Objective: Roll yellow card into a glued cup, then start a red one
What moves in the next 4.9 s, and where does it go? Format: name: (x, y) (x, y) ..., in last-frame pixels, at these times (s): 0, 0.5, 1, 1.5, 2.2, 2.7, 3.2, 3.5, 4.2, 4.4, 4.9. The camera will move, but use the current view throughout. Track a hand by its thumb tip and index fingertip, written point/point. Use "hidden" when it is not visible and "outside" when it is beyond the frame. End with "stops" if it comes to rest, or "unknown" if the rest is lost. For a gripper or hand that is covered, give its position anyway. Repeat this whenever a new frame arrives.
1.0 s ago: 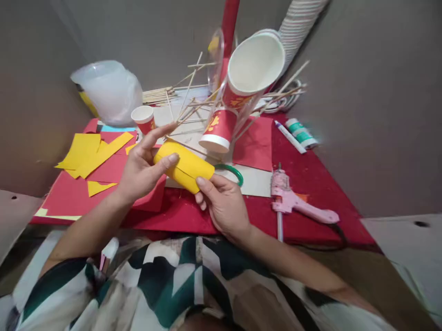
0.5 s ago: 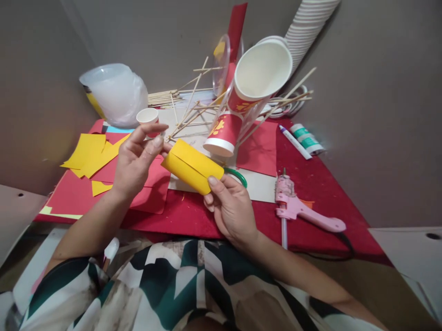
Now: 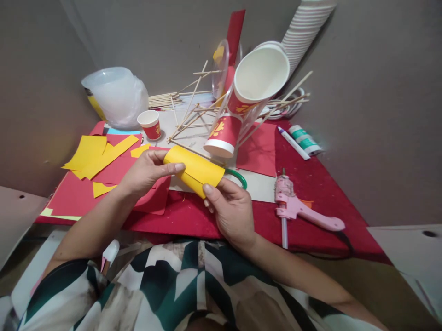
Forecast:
rolled yellow card: (194, 170) (186, 155) (173, 138) (187, 159) (209, 149) (192, 170) (199, 180) (200, 184) (206, 184) stops
left hand: (186, 169)/(187, 164) (169, 144)/(173, 142) (149, 135)/(151, 141) (173, 154)/(176, 147) (167, 158)/(156, 121) (195, 213)/(196, 176) (199, 214)/(187, 143) (202, 212)/(187, 143) (203, 203)/(199, 151) (203, 202)/(199, 151) (204, 201)/(202, 155)
right hand: (203, 184)/(200, 180) (215, 193)/(215, 182) (208, 194)/(206, 182) (218, 182)/(210, 175) (226, 165)/(219, 166) (196, 181)/(190, 182) (196, 180)/(194, 177) (197, 177)/(193, 174) (200, 175)/(196, 168) (200, 173)/(196, 170) (202, 169)/(192, 166)

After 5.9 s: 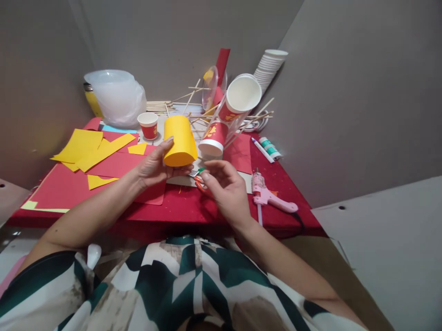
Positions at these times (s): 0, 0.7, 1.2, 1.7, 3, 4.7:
rolled yellow card: (180, 141) (188, 157) (189, 160) (181, 157) (183, 165) (160, 144)
green and orange scissors: (199, 177) (199, 177) (199, 177) (199, 177) (204, 178) (249, 179)
left hand: (175, 137)/(188, 148) (181, 145)/(197, 159) (174, 132)/(182, 148) (183, 163)/(179, 169) (181, 165)/(174, 171) (151, 139)/(147, 142)
right hand: (202, 174)/(204, 167) (206, 181)/(195, 166) (202, 174)/(198, 177) (189, 170)/(187, 173) (217, 181)/(212, 177) (242, 191)/(244, 187)

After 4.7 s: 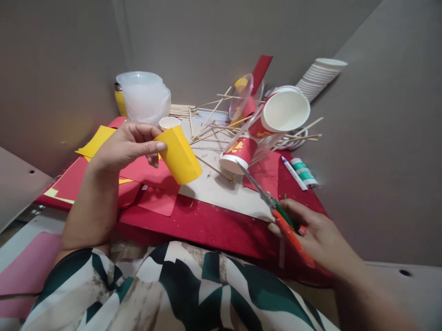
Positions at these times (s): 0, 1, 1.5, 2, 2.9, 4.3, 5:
rolled yellow card: (179, 155) (200, 172) (203, 174) (203, 174) (209, 183) (197, 183) (203, 193)
green and orange scissors: (275, 206) (238, 194) (235, 193) (234, 195) (230, 196) (242, 205) (247, 220)
left hand: (171, 150)/(165, 151) (190, 169)/(187, 167) (193, 168)/(192, 167) (194, 170)/(192, 167) (205, 179)/(197, 178) (185, 186)/(183, 182) (194, 195)/(191, 195)
right hand: (264, 220)/(267, 215) (238, 206)/(246, 203) (233, 205)/(240, 197) (234, 207)/(237, 201) (230, 206)/(233, 198) (242, 215)/(255, 208) (215, 183)/(203, 175)

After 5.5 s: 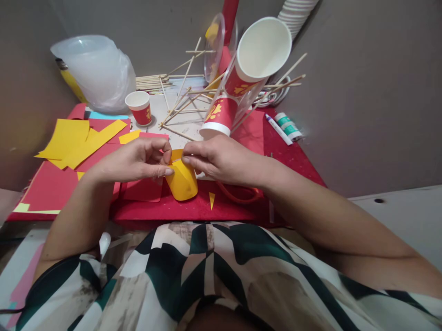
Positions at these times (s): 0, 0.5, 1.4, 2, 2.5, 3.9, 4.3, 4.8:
rolled yellow card: (181, 176) (182, 172) (179, 135) (178, 125) (181, 125) (197, 142) (194, 150) (189, 134)
left hand: (175, 177)/(166, 169) (179, 168)/(174, 169) (177, 144)/(168, 150) (162, 130)/(154, 137) (158, 126)/(147, 136) (179, 149)/(167, 156) (170, 147)/(165, 158) (171, 141)/(162, 150)
right hand: (184, 161)/(184, 165) (183, 158)/(176, 154) (191, 148)/(187, 140) (221, 130)/(219, 124) (194, 145)/(192, 128) (197, 143)/(197, 135) (195, 149)/(193, 141) (229, 135)/(234, 113)

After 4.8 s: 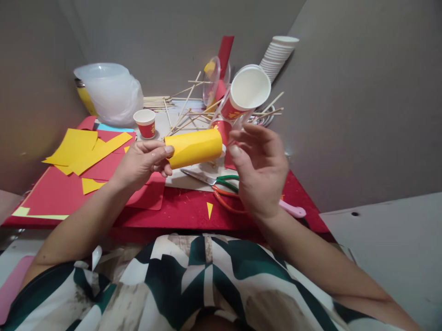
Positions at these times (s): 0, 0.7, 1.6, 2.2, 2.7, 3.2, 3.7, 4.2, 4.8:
rolled yellow card: (193, 148) (181, 153) (176, 154) (175, 135) (186, 133) (193, 142) (195, 148) (194, 149) (190, 142)
left hand: (178, 152)/(169, 160) (180, 160)/(178, 170) (171, 164)/(171, 171) (159, 148)/(154, 155) (162, 152)/(158, 157) (168, 155)/(163, 160) (170, 159)/(166, 166) (169, 158)/(167, 167) (167, 156)/(164, 161)
right hand: (227, 151)/(231, 133) (183, 163)/(181, 164) (183, 165)/(180, 164) (211, 152)/(211, 130) (206, 141)/(211, 120) (201, 146)/(203, 134) (204, 146)/(205, 136) (202, 146)/(204, 137) (197, 140)/(200, 129)

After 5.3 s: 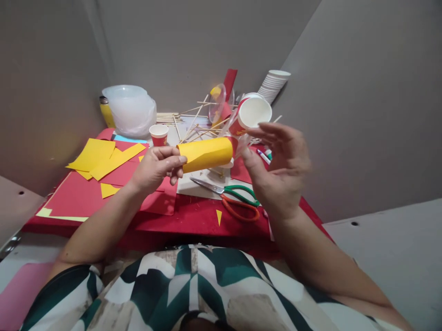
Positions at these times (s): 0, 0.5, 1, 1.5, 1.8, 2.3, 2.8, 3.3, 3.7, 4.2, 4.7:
rolled yellow card: (204, 154) (202, 169) (200, 170) (200, 170) (201, 168) (195, 165) (205, 153) (199, 127) (204, 138) (219, 151) (222, 160)
left hand: (190, 161)/(181, 165) (198, 172)/(193, 181) (198, 179)/(194, 189) (196, 183)/(197, 192) (196, 179)/(195, 188) (181, 163)/(176, 168) (187, 159)/(180, 166) (177, 163)/(184, 169) (189, 166)/(193, 171) (194, 163)/(193, 171) (201, 170)/(199, 177)
right hand: (239, 153)/(250, 129) (200, 180)/(200, 179) (205, 178)/(203, 180) (207, 178)/(205, 179) (209, 178)/(206, 173) (237, 179)/(235, 169) (237, 183)/(234, 174) (230, 182)/(223, 177) (226, 169)/(220, 151) (238, 165)/(238, 150) (220, 170)/(217, 159)

